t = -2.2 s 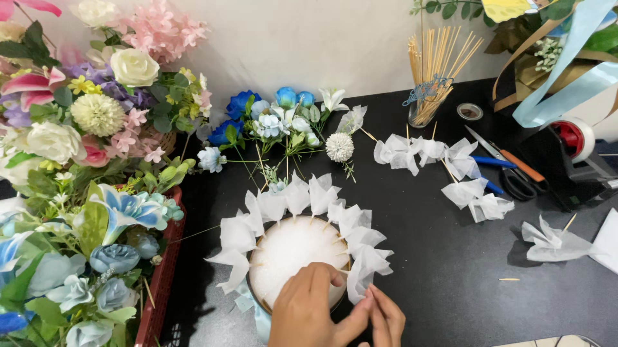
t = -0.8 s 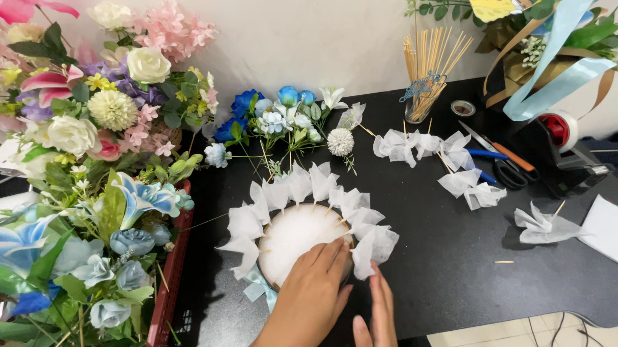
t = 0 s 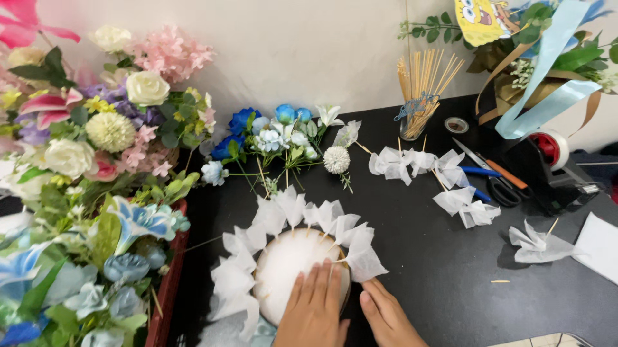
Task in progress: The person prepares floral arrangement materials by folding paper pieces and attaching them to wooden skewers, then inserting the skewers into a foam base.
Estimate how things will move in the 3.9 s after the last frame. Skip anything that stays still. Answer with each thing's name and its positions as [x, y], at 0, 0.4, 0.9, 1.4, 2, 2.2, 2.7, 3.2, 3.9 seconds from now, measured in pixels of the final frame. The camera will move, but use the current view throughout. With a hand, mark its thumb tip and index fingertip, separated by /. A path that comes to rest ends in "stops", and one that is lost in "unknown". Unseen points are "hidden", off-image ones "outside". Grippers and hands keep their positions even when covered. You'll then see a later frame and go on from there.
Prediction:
round box with white foam base: [301, 276] [304, 261] [305, 247] stops
folded white paper on a skewer: [397, 166] [397, 166] [397, 166] [387, 151] [403, 191] [390, 243] [382, 274] [376, 291] [372, 285]
left hand: [345, 323]/[337, 268] [352, 292]/[334, 251] [353, 267]/[334, 234] [353, 272]/[334, 237] [356, 264]/[341, 232] [370, 252]/[353, 216] [379, 287]/[380, 291] [371, 286]/[378, 285] [377, 292]/[377, 285]
right hand: [362, 293]/[348, 271] [402, 221]/[394, 211] [421, 144]/[390, 142] [402, 145]/[397, 143] [416, 214]/[414, 214] [400, 257]/[395, 246] [391, 283]/[395, 288] [385, 288]/[389, 299] [389, 294]/[396, 304]

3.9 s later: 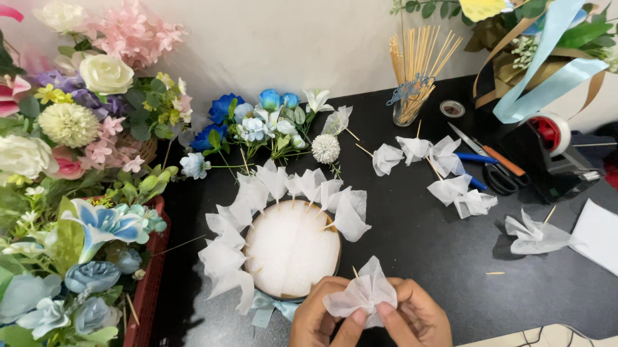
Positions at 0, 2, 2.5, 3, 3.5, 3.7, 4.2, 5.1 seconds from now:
round box with white foam base: [292, 249] [292, 249] [292, 249] [292, 249] [293, 253] [294, 259] [296, 269] [296, 270]
folded white paper on a skewer: [362, 295] [365, 305] [380, 299] [392, 268] [400, 248] [417, 246] [414, 266] [395, 263]
left hand: [366, 310]/[366, 299] [384, 318]/[371, 298] [393, 305]/[384, 287] [361, 297]/[354, 270] [323, 270]/[320, 247] [326, 277]/[322, 253] [331, 282]/[327, 259] [331, 277]/[328, 259]
right hand: [380, 304]/[388, 315] [378, 306]/[366, 318] unknown

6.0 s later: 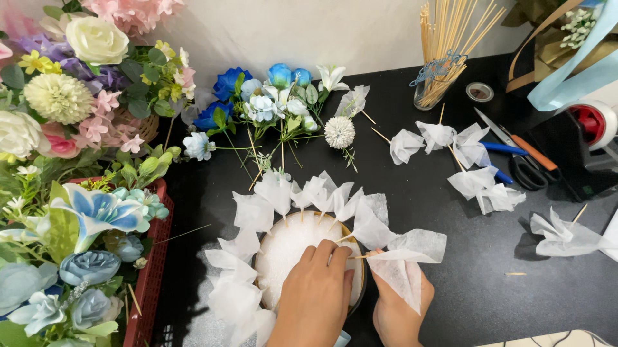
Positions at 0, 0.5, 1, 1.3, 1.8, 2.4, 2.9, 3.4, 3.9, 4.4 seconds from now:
folded white paper on a skewer: [406, 260] [395, 264] [393, 260] [390, 264] [389, 266] [388, 265] [381, 263] [380, 259] [376, 259] [376, 263]
left hand: [350, 272]/[347, 256] [351, 273]/[352, 256] [341, 271]/[352, 269] [338, 280]/[351, 268] [346, 269]/[358, 268] [362, 271]/[370, 262] [349, 275]/[361, 261] [340, 270]/[357, 261] [341, 275]/[355, 255] [339, 281]/[359, 258]
right hand: [370, 262]/[383, 250] [362, 264]/[368, 253] [360, 279]/[376, 245] [362, 280]/[381, 245] [361, 283]/[381, 246] [361, 283]/[379, 248] [355, 283]/[374, 251] [357, 279]/[372, 251] [359, 279]/[375, 254] [357, 282]/[373, 258]

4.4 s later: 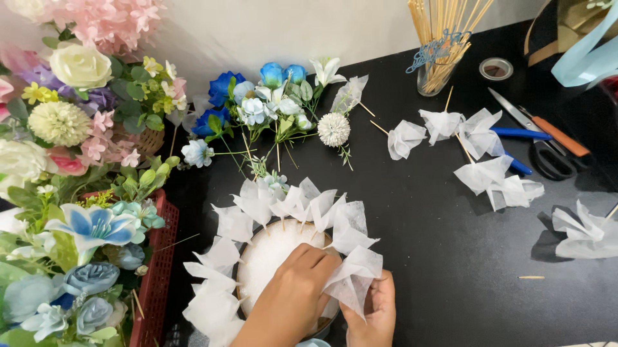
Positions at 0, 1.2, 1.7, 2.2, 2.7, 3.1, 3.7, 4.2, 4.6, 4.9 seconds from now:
folded white paper on a skewer: [353, 277] [364, 279] [352, 284] [347, 275] [347, 280] [362, 263] [348, 284] [349, 290] [344, 273] [341, 270]
left hand: [318, 294]/[336, 272] [350, 276]/[354, 261] [310, 277]/[316, 263] [330, 286]/[337, 275] [315, 292]/[338, 273] [349, 251]/[341, 257] [321, 284]/[342, 275] [330, 294]/[339, 283] [324, 294]/[333, 268] [318, 286]/[321, 281]
right hand: [340, 293]/[359, 268] [356, 272]/[363, 259] [416, 269]/[398, 254] [337, 315]/[346, 269] [356, 290]/[346, 262] [360, 280]/[349, 272] [355, 289]/[347, 276] [344, 287]/[349, 285] [347, 290]/[343, 274] [344, 300]/[342, 276]

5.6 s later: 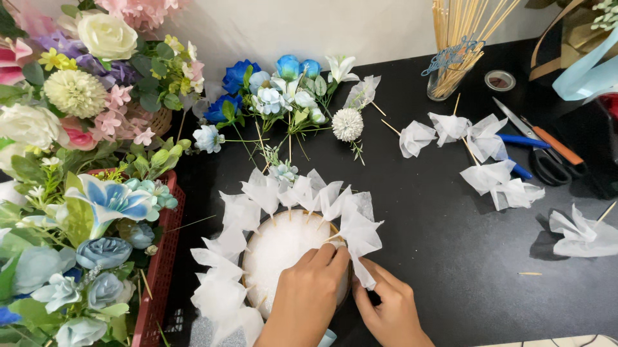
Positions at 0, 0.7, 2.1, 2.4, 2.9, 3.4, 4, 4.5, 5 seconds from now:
round box with white foam base: [295, 262] [295, 262] [321, 237] [323, 233] [322, 233] [313, 233] stops
folded white paper on a skewer: [362, 246] [367, 251] [376, 202] stops
folded white paper on a skewer: [415, 138] [415, 138] [406, 135] [406, 136] [473, 184] [519, 253] [486, 270] [457, 286] [449, 296]
left hand: [327, 273]/[338, 262] [326, 274]/[335, 278] [362, 278]/[352, 247] [359, 276]/[355, 239] [276, 288]/[289, 280] [295, 309]/[314, 291] outside [385, 328]/[401, 303] [417, 305]/[416, 304]
right hand: [358, 281]/[353, 261] [355, 287]/[355, 264] [400, 159]/[408, 126] [413, 150]/[417, 152] [461, 199]/[462, 196] [503, 273]/[507, 252] [476, 289]/[476, 272] [464, 293]/[461, 290] [467, 299]/[465, 279]

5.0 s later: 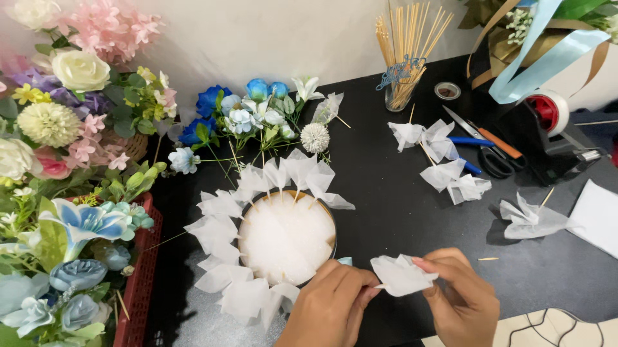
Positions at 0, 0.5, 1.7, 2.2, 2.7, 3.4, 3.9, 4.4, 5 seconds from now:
folded white paper on a skewer: [402, 275] [413, 288] [389, 263] [374, 244] [375, 245] [422, 227] [426, 228] [414, 236] [418, 237]
left hand: [373, 284]/[373, 284] [383, 280]/[383, 280] [375, 281]/[380, 279] [370, 277]/[373, 272] [384, 275]/[382, 272] [423, 249]/[427, 257] [421, 250]/[420, 256] [420, 256]/[423, 257] [418, 256]/[420, 257]
right hand: [421, 278]/[418, 260] [399, 286]/[404, 273] [392, 299]/[388, 284] [376, 301]/[380, 283] [381, 289]/[386, 284] [426, 266]/[427, 270] [429, 258]/[430, 263] [415, 273]/[425, 273] [457, 260]/[458, 249]

